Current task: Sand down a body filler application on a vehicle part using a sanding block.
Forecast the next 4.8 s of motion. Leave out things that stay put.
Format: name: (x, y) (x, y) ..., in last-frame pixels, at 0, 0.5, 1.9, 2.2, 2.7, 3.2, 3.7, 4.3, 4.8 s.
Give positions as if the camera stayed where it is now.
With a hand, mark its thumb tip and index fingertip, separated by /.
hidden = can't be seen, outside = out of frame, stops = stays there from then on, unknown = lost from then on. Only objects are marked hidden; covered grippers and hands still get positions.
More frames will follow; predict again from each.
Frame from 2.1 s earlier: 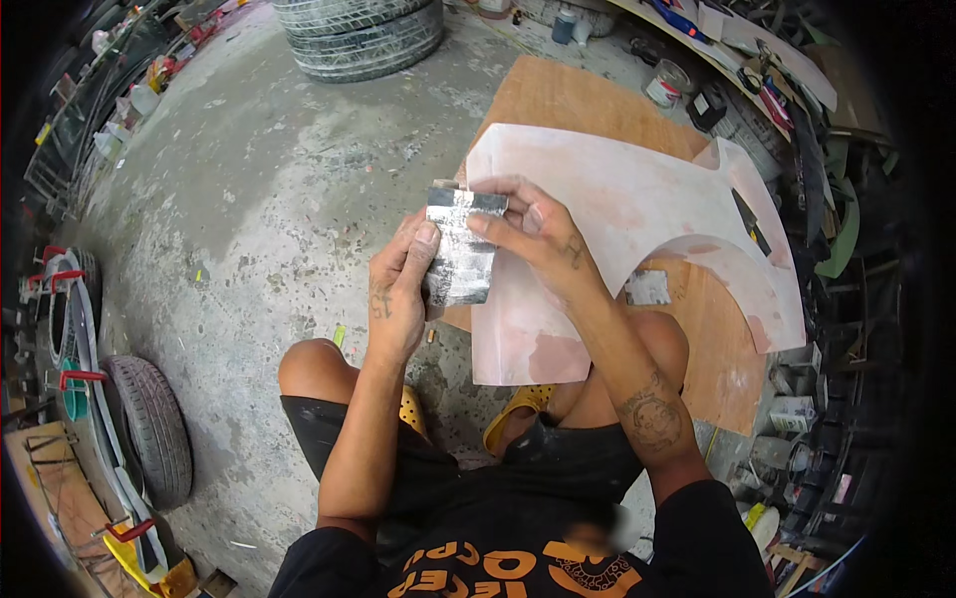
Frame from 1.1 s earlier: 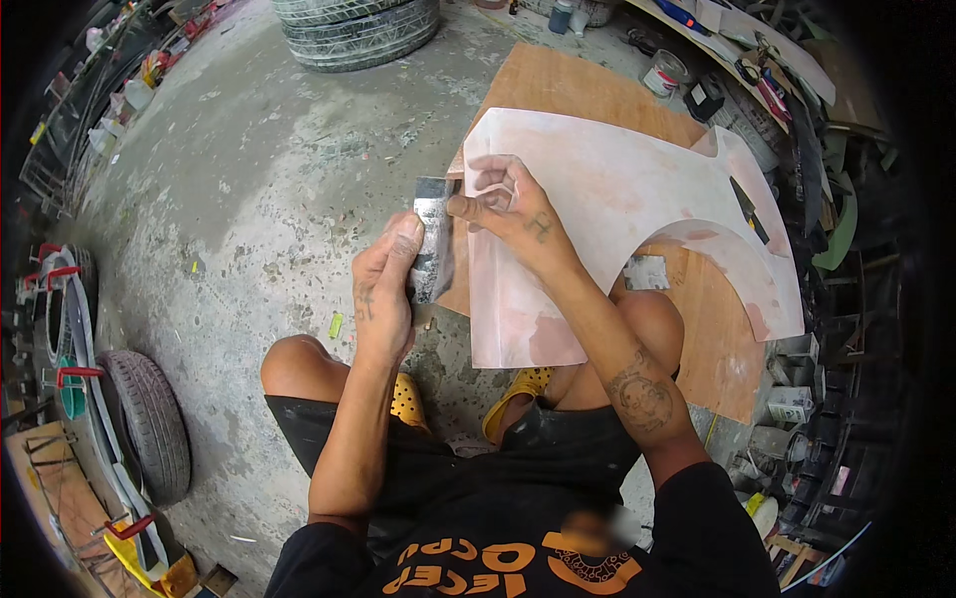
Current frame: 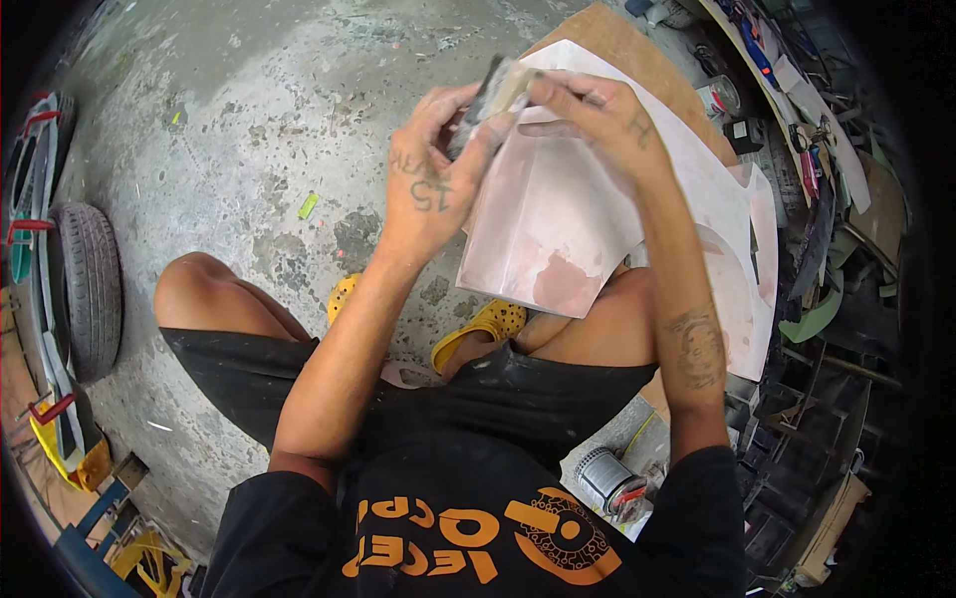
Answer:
sanding block wrapped in sandpaper: (491, 105) (501, 181) (507, 160) (506, 143) (511, 140) (522, 148) (524, 154) (510, 157) (510, 163)
left hand: (506, 128)/(491, 90) (504, 188)/(499, 165) (517, 170)/(512, 155) (516, 149)/(511, 135) (518, 148)/(512, 134) (529, 153)/(525, 140) (529, 152)/(527, 131) (515, 161)/(514, 141) (511, 171)/(511, 152)
right hand: (553, 72)/(527, 78) (553, 53)/(577, 40) (562, 48)/(586, 39) (559, 47)/(581, 37) (556, 49)/(573, 42) (566, 53)/(583, 47) stops

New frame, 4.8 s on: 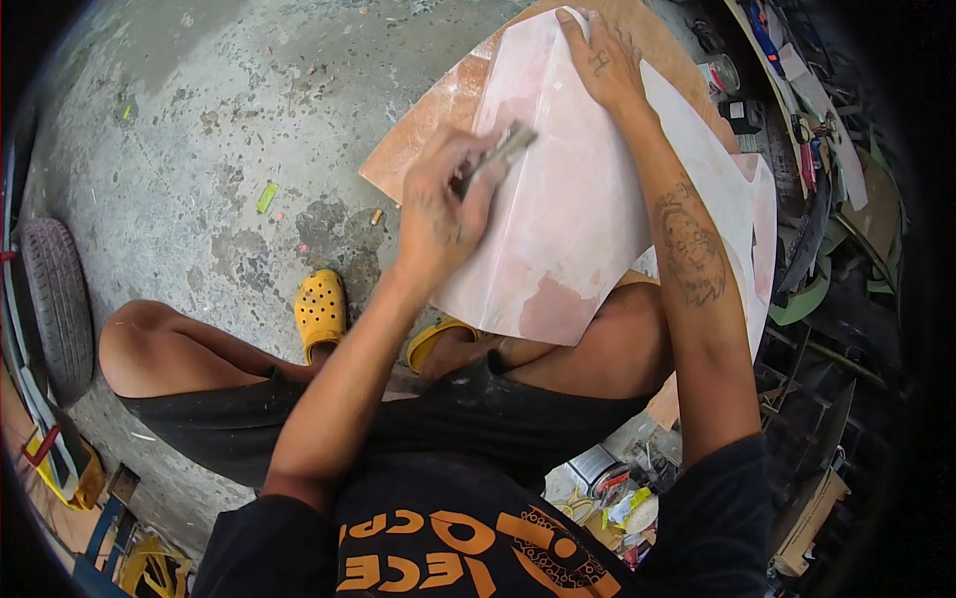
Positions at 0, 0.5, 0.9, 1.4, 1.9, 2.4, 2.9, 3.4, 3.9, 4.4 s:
sanding block wrapped in sandpaper: (494, 157) (481, 148) (511, 129) (491, 56) (520, 111) (511, 161) (463, 215) (497, 151) (503, 138) (495, 204)
left hand: (496, 167)/(496, 143) (491, 158)/(488, 133) (515, 141)/(520, 114) (500, 72)/(489, 51) (526, 120)/(525, 96) (515, 168)/(514, 143) (470, 225)/(461, 205) (502, 167)/(499, 142) (507, 155)/(505, 136) (492, 200)/(483, 181)
right hand: (565, 16)/(583, 14) (572, 22)/(592, 14) (570, 18)/(586, 14) (584, 22)/(598, 19) (577, 13)/(590, 11) (579, 25)/(603, 21) (562, 31)/(577, 26) (557, 30)/(571, 25) (557, 26)/(572, 18) unknown

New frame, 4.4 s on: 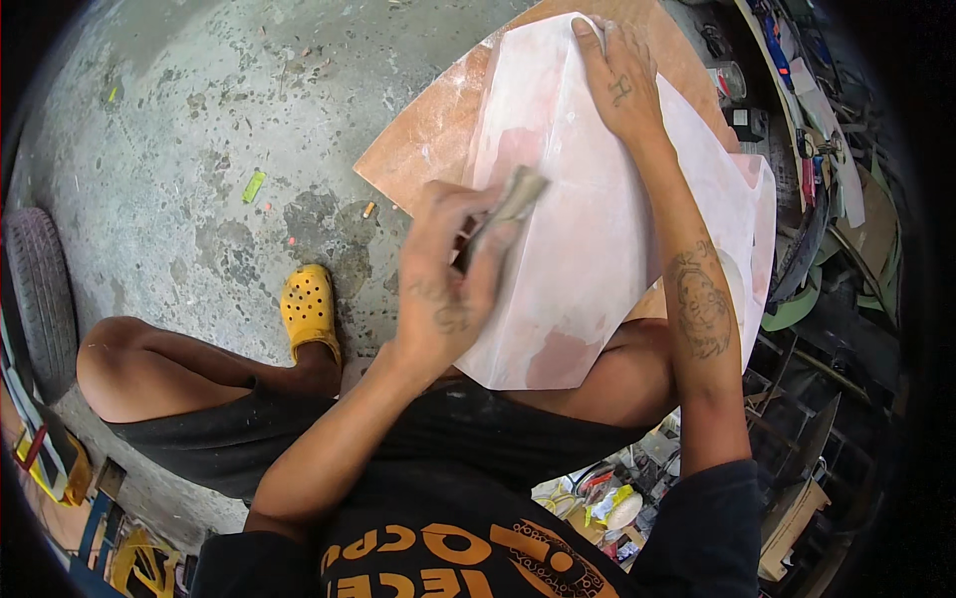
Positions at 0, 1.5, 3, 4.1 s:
sanding block wrapped in sandpaper: (500, 214) (508, 121) (518, 162) (522, 137)
left hand: (498, 210)/(488, 187) (518, 148)/(511, 124) (529, 173)/(521, 148) (531, 148)/(525, 126)

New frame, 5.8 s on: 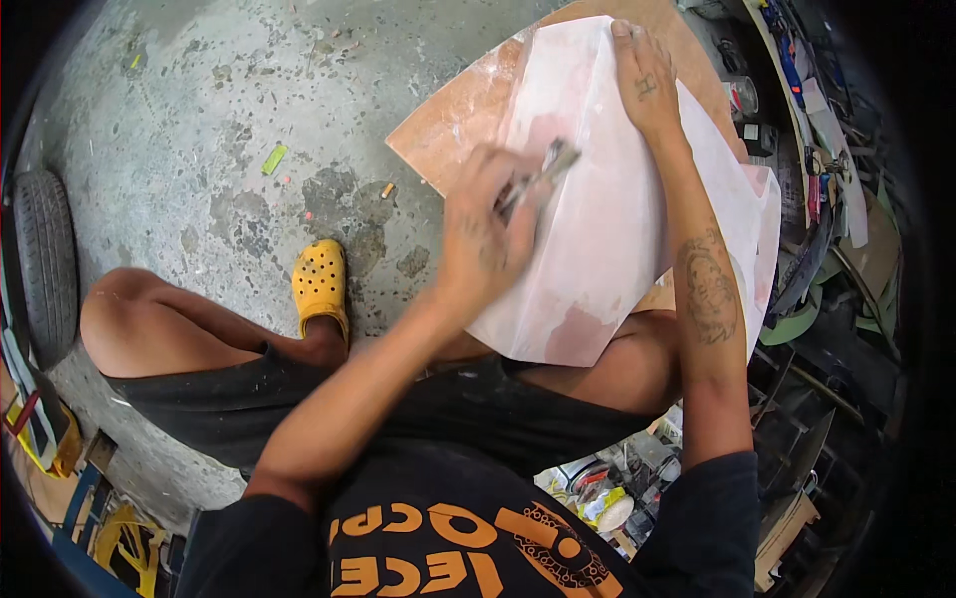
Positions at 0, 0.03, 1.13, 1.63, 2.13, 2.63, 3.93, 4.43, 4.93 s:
sanding block wrapped in sandpaper: (538, 176) (542, 150) (317, 102) (566, 73) (548, 48) (527, 221) (514, 239) (529, 111) (528, 48)
white and pink car fender panel: (630, 202) (633, 198) (633, 190) (628, 182) (628, 187) (627, 191) (634, 190) hidden hidden
left hand: (538, 165)/(530, 142) (534, 146)/(525, 123) (324, 113)/(316, 88) (541, 81)/(570, 62) (540, 65)/(561, 46) (487, 225)/(527, 195) (500, 240)/(514, 213) (517, 135)/(534, 106) (523, 72)/(535, 47)
right hand: (614, 24)/(613, 14) (612, 19)/(611, 10) (563, 130)/(593, 68) (632, 43)/(644, 27) unknown

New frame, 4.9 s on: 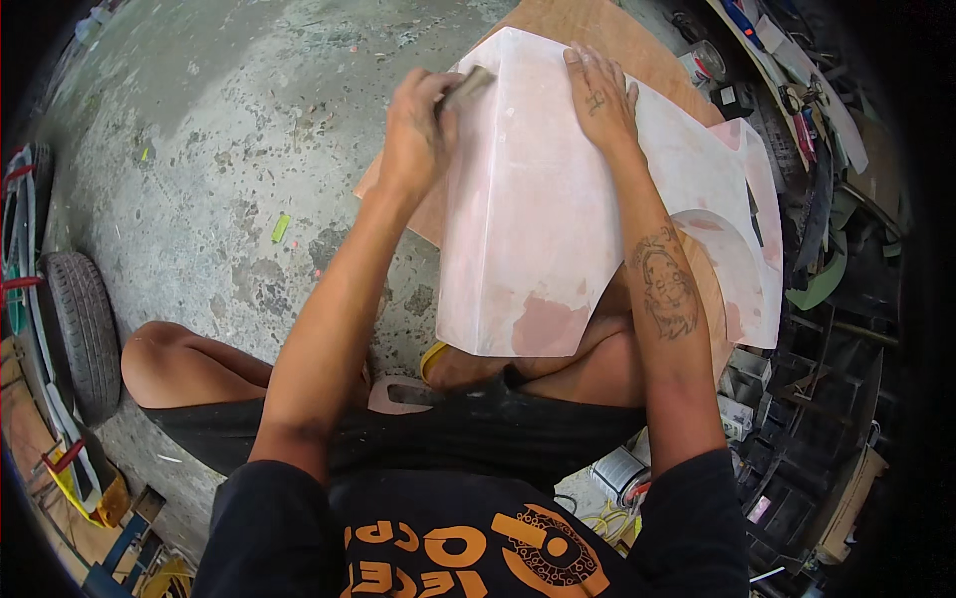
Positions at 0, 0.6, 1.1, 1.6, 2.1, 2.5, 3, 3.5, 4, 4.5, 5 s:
sanding block wrapped in sandpaper: (463, 91) (500, 119) (514, 170) (492, 68) (469, 48) (458, 106) (486, 59) (486, 163) (468, 135) (471, 238) (467, 237)
white and pink car fender panel: hidden (611, 198) (612, 200) (600, 190) (597, 193) (593, 185) (591, 192) (597, 197) (591, 187) (588, 186) (579, 176)
left hand: (465, 113)/(469, 89) (478, 121)/(490, 94) (498, 163)/(513, 136) (497, 80)/(498, 58) (480, 58)/(471, 42) (462, 118)/(454, 97) (487, 79)/(485, 57) (485, 176)/(476, 168) (478, 166)/(475, 148) (468, 254)/(468, 224) (466, 256)/(465, 220)

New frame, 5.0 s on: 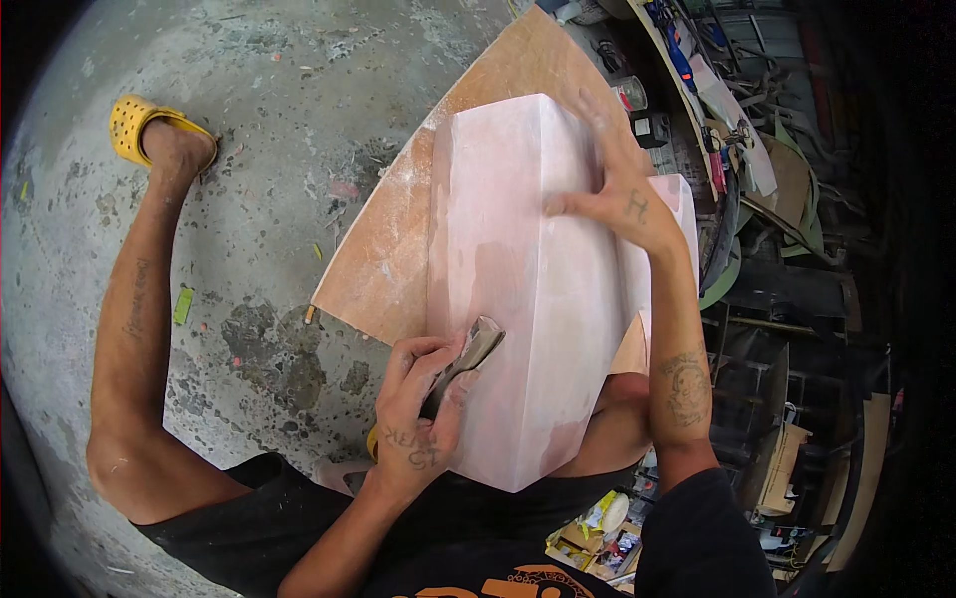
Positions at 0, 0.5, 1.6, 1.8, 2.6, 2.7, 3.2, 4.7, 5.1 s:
sanding block wrapped in sandpaper: (465, 359) (526, 79) (525, 179) (492, 403) (472, 250) (483, 350) (462, 262) (468, 271) (437, 218)
white and pink car fender panel: (580, 278) (560, 268) (557, 268) (555, 268) (555, 277) (561, 280) (565, 275) (561, 272) (552, 265)
left hand: (462, 379)/(462, 340) (511, 81)/(536, 60) (507, 194)/(528, 160) (474, 414)/(492, 373) (484, 281)/(478, 250) (493, 335)/(487, 306) (467, 261)/(449, 221) (468, 272)/(459, 236) (459, 248)/(451, 210)
right hand: (543, 177)/(571, 95) (561, 78)/(546, 111) (563, 76)/(547, 112) (559, 76)/(548, 113) (536, 93)/(542, 97) (541, 99)/(550, 103) (544, 90)/(539, 101) (543, 87)/(540, 98) (537, 85)/(533, 90)

